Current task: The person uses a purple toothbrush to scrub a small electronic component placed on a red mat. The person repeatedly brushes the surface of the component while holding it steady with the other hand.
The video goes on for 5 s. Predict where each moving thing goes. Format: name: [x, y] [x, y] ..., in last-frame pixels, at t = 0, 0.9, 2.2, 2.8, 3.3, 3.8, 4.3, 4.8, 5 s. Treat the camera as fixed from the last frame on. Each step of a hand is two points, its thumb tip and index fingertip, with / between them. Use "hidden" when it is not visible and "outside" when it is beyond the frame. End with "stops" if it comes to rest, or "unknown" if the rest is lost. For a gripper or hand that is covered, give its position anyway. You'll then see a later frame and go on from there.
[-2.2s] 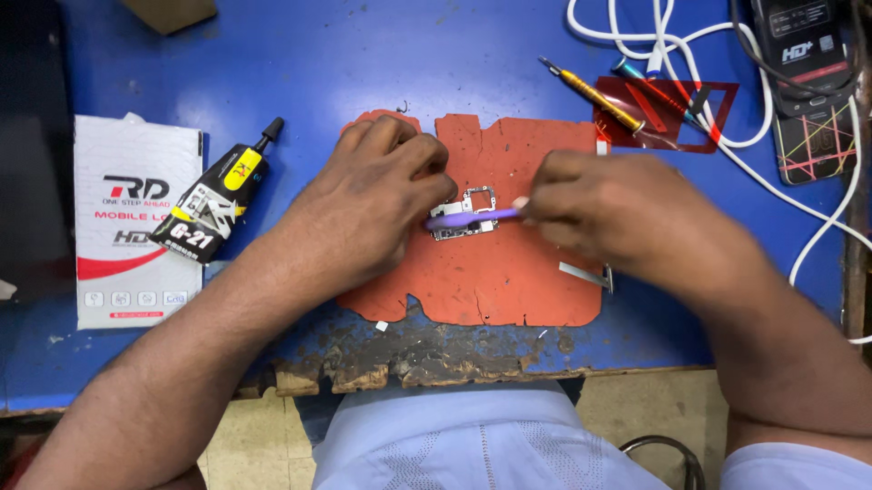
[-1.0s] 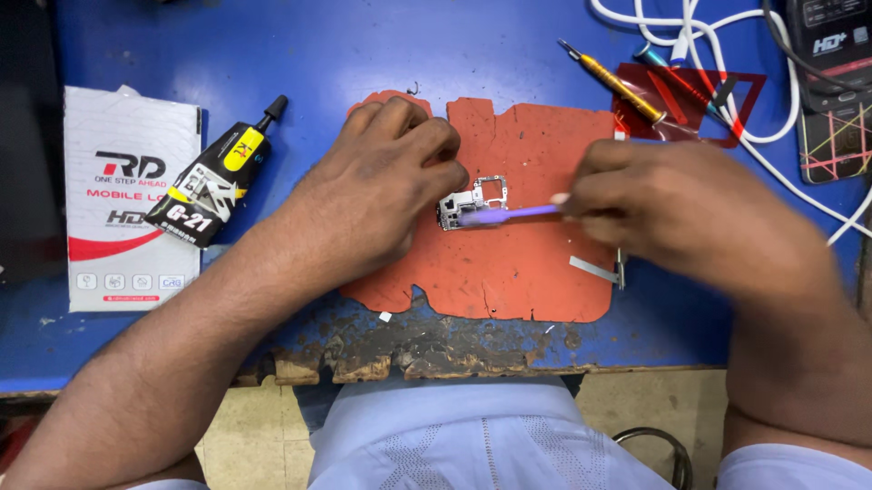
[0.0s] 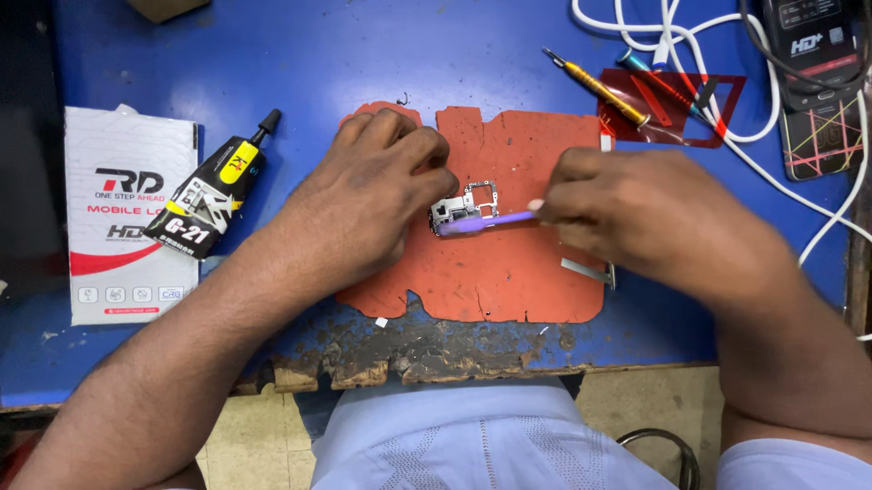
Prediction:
purple toothbrush: [495, 220] [464, 220] [488, 208] [510, 203] [477, 213] [511, 204] [484, 210] [499, 219] [475, 218]
right hand: [552, 242]/[548, 227] [540, 234]/[541, 223] [551, 228]/[542, 213] [564, 216]/[551, 198] [563, 226]/[565, 221] [564, 223]/[551, 204] [553, 228]/[550, 218] stops

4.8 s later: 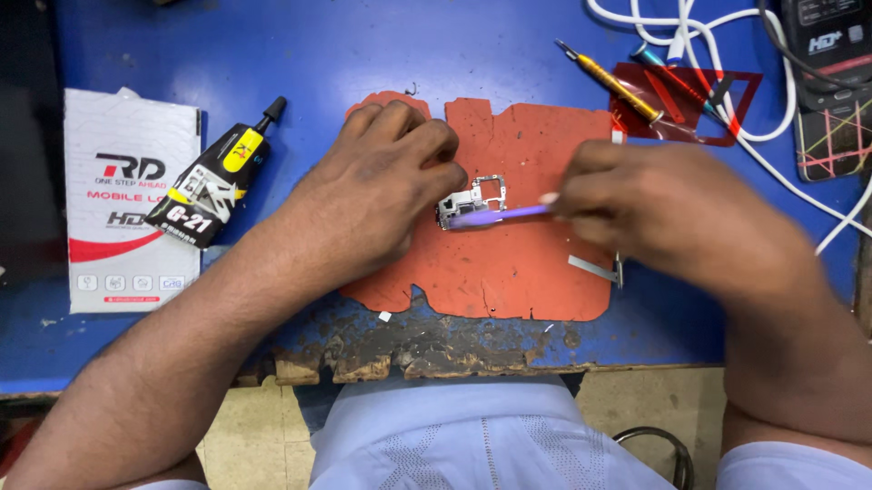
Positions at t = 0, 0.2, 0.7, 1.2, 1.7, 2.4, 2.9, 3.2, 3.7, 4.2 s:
purple toothbrush: [508, 214] [483, 213] [515, 211] [489, 207] [499, 213] [507, 212] [500, 202] [508, 204] [485, 210] [517, 198]
right hand: [565, 233]/[556, 217] [567, 228]/[560, 218] [573, 232]/[561, 217] [564, 227]/[555, 212] [560, 233]/[550, 217] [564, 232]/[550, 214] [557, 220]/[551, 204] [564, 224]/[551, 204] [566, 224]/[562, 217] [575, 216]/[562, 197]

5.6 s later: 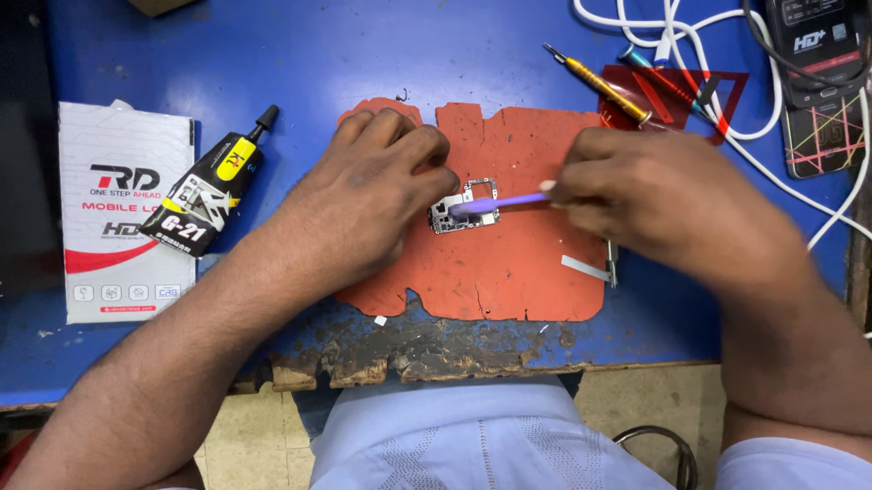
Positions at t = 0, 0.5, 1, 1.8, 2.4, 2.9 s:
purple toothbrush: [507, 201] [471, 216] [508, 202] [484, 209] [506, 203] [465, 213]
right hand: [560, 221]/[545, 202] [546, 228]/[540, 218] [568, 218]/[553, 200] [546, 225]/[536, 212] [575, 216]/[563, 197] [548, 228]/[527, 217]

